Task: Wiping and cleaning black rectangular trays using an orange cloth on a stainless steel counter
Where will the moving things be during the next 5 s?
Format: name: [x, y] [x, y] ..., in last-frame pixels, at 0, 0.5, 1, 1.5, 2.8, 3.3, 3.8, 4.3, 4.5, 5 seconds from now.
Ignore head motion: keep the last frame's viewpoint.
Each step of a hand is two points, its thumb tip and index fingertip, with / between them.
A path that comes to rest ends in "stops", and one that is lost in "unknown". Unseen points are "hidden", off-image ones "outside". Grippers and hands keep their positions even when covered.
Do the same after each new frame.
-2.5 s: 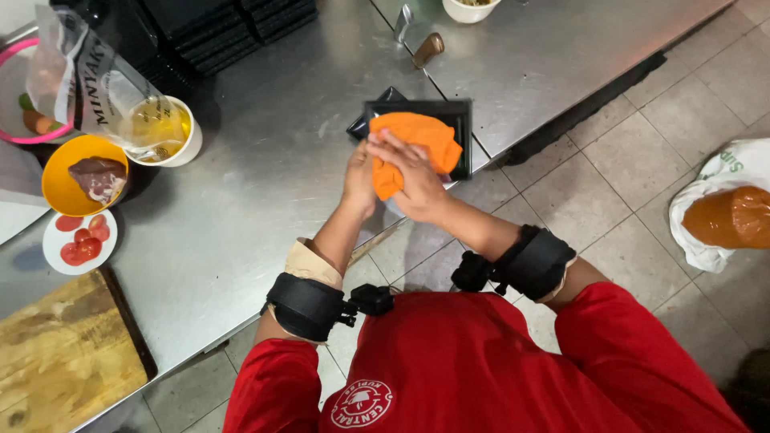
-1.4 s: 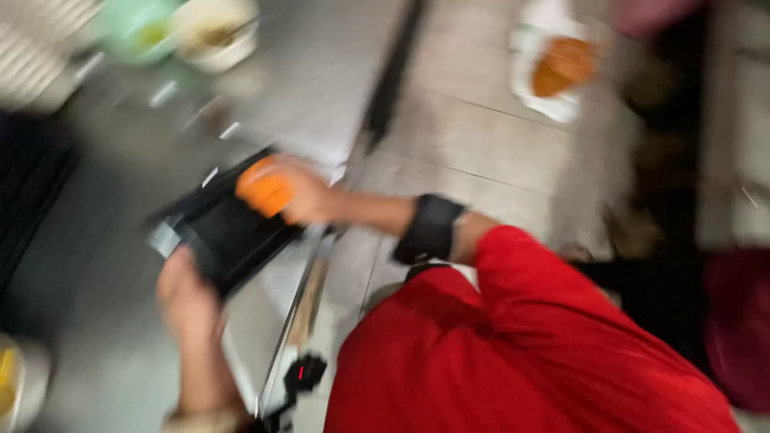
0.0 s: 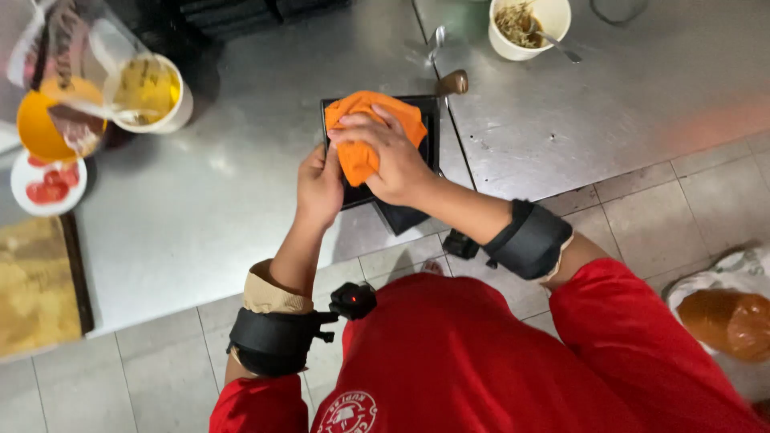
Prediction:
orange cloth: [371, 130] [404, 147] [459, 138] [516, 135] [522, 139] [485, 210] [471, 203] [401, 155] [400, 179] [397, 171]
black rectangular tray: [380, 149] [371, 126] [346, 139] [377, 158] [250, 154] stops
black rectangular tray: hidden hidden hidden hidden hidden outside outside [330, 87] [336, 112] [321, 122]
left hand: [335, 145]/[349, 158] [315, 136]/[333, 145] [323, 155]/[325, 174] [403, 200]/[402, 199] [247, 101]/[228, 98] outside outside [301, 137]/[313, 119] [328, 178]/[326, 161] [266, 110]/[290, 107]
right hand: [374, 158]/[345, 129] [407, 197]/[389, 188] [474, 129]/[462, 108] [529, 108]/[520, 101] [550, 114]/[543, 112] [497, 188]/[504, 184] [481, 189]/[484, 179] [401, 97]/[380, 113] [380, 119]/[368, 126] [363, 135]/[371, 142]

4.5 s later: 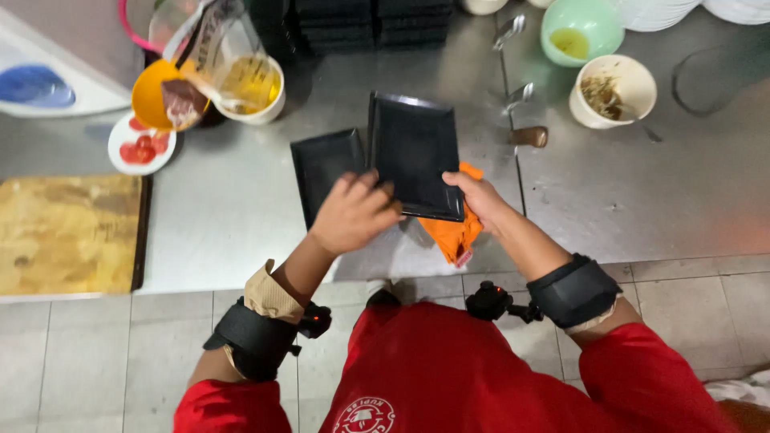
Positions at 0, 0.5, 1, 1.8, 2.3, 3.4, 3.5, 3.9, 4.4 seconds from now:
orange cloth: [455, 229] [453, 221] [449, 113] [372, 144] [445, 143] [524, 169] [531, 169] [535, 153] [501, 142]
black rectangular tray: [415, 156] [395, 160] [422, 181] [401, 164] [403, 171] [487, 146] [463, 151] [453, 143] [405, 160]
left hand: [394, 217]/[396, 201] [349, 138]/[368, 138] [389, 141]/[401, 144] [362, 125]/[389, 138] [367, 131]/[379, 154] [473, 184]/[453, 159] [472, 196]/[460, 164] [420, 167]/[394, 130] [341, 138]/[364, 153]
right hand: [450, 169]/[435, 172] [431, 180]/[435, 187] [458, 123]/[466, 103] [362, 173]/[372, 135] [424, 169]/[433, 136] [555, 133]/[519, 121] [555, 135]/[515, 130] [518, 139]/[507, 129] [487, 134]/[503, 117]

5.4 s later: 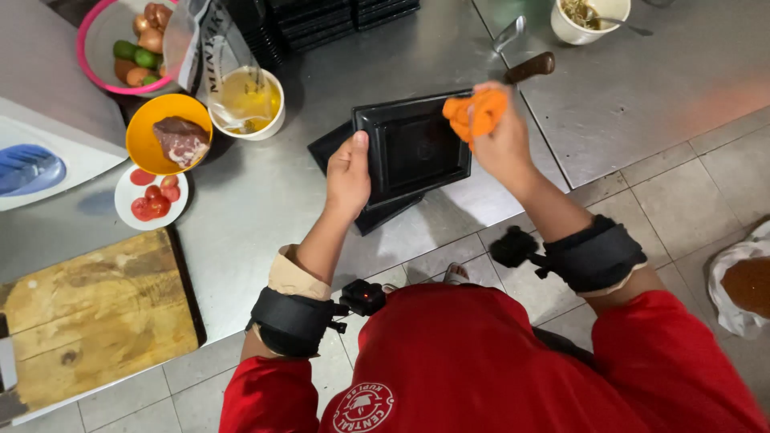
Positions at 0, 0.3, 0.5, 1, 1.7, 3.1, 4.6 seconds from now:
orange cloth: [474, 114] [397, 144] [387, 146] [413, 159] [498, 122] [607, 186] [482, 129]
black rectangular tray: [414, 146] [406, 164] [394, 169] [349, 150] [347, 171] [314, 165] [314, 165]
black rectangular tray: hidden hidden hidden hidden hidden outside [418, 124]
left hand: [359, 135]/[377, 151] [370, 145]/[375, 163] [356, 149]/[361, 167] [305, 158]/[322, 175] [394, 202]/[393, 208] outside [393, 143]/[386, 137]
right hand: [472, 118]/[477, 92] [398, 139]/[396, 118] [385, 154]/[374, 130] [410, 140]/[406, 135] [493, 110]/[487, 105] [609, 183]/[616, 175] [456, 123]/[452, 128]

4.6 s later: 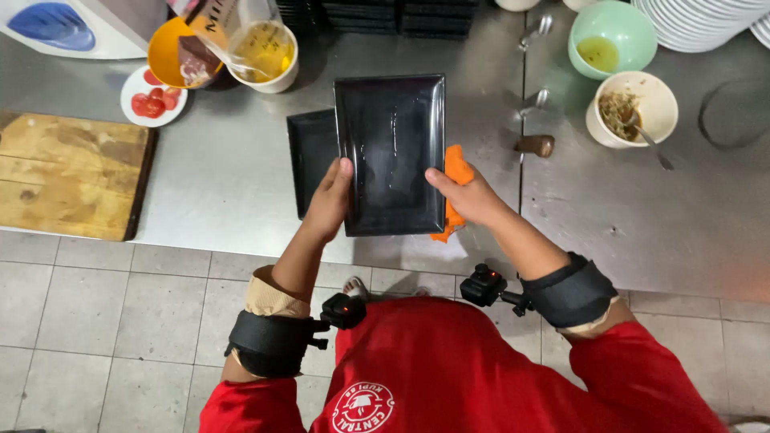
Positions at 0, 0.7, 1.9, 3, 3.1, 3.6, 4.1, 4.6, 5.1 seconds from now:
orange cloth: [455, 190] [309, 152] [330, 164] [419, 204] [427, 203] [422, 145] [381, 186] [405, 165] [417, 154]
black rectangular tray: [391, 155] [330, 156] [319, 147] [399, 143] [396, 140] [423, 176] [356, 125] [326, 146] [317, 153]
left hand: [346, 161]/[355, 152] [285, 156]/[297, 147] [269, 134]/[302, 143] [351, 140]/[376, 148] [351, 142]/[376, 147] [375, 166]/[385, 177] [311, 124]/[329, 138] [291, 178]/[297, 159] [228, 133]/[241, 119]
right hand: [430, 172]/[431, 175] [280, 185]/[277, 141] [325, 208]/[305, 169] [418, 242]/[400, 209] [432, 236]/[411, 206] [403, 187]/[385, 144] [382, 225]/[359, 203] [411, 129]/[397, 127] [400, 138]/[400, 129]

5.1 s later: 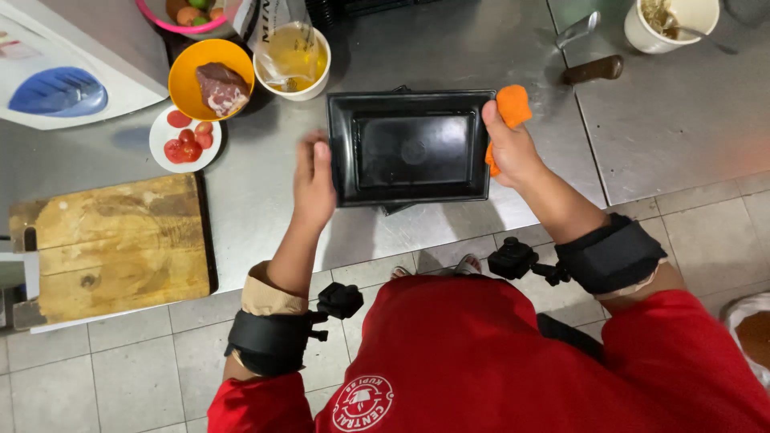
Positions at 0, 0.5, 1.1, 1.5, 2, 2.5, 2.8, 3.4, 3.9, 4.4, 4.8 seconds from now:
orange cloth: [508, 118] [518, 105] [411, 144] [405, 174] [428, 123] [358, 120] [403, 80] [395, 137] [425, 141] [433, 138] [476, 101]
black rectangular tray: [410, 147] [390, 147] [408, 139] [395, 143] [382, 145] [388, 150] [358, 131] [403, 111] [385, 121] [364, 87] [365, 116]
left hand: [329, 150]/[324, 134] [327, 146]/[350, 139] [353, 139]/[371, 129] [339, 145]/[357, 139] [330, 148]/[348, 144] [339, 144]/[353, 141] [305, 125]/[325, 127] [354, 105]/[365, 118] [336, 124]/[351, 124] [295, 109]/[316, 98] [336, 141]/[335, 143]
right hand: [490, 107]/[477, 99] [535, 74]/[526, 66] [394, 178]/[376, 140] [397, 207]/[375, 179] [429, 114]/[428, 95] [366, 132]/[353, 102] [416, 100]/[406, 63] [393, 158]/[382, 133] [430, 161]/[418, 137] [432, 142]/[431, 120] [481, 82]/[488, 73]

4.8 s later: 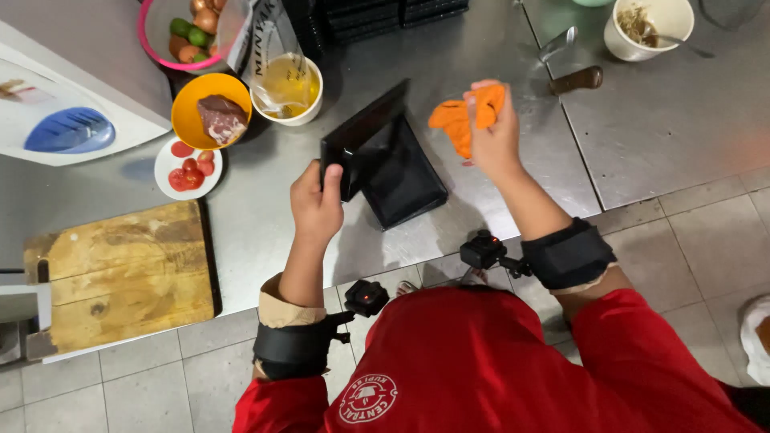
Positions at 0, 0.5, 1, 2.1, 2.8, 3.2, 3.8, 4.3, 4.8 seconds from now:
orange cloth: [467, 118] [511, 134] [482, 198] [605, 210] [614, 297] [608, 285] [620, 253] [530, 199] [501, 215]
black rectangular tray: [363, 138] [395, 157] [399, 163] stops
black rectangular tray: hidden hidden hidden outside outside outside outside [470, 109] [472, 146]
left hand: [337, 164]/[336, 166] [409, 190]/[416, 169] [415, 197]/[388, 174] [383, 61]/[362, 54] outside [437, 7]/outside outside [433, 162]/[451, 146] [466, 218]/[458, 194]
right hand: [471, 100]/[477, 91] [512, 118]/[516, 108] [457, 189]/[453, 177] [609, 184]/[616, 177] [629, 269]/[641, 277] [619, 259]/[629, 268] [637, 233]/[644, 236] [528, 177]/[522, 173] [491, 183]/[480, 184]

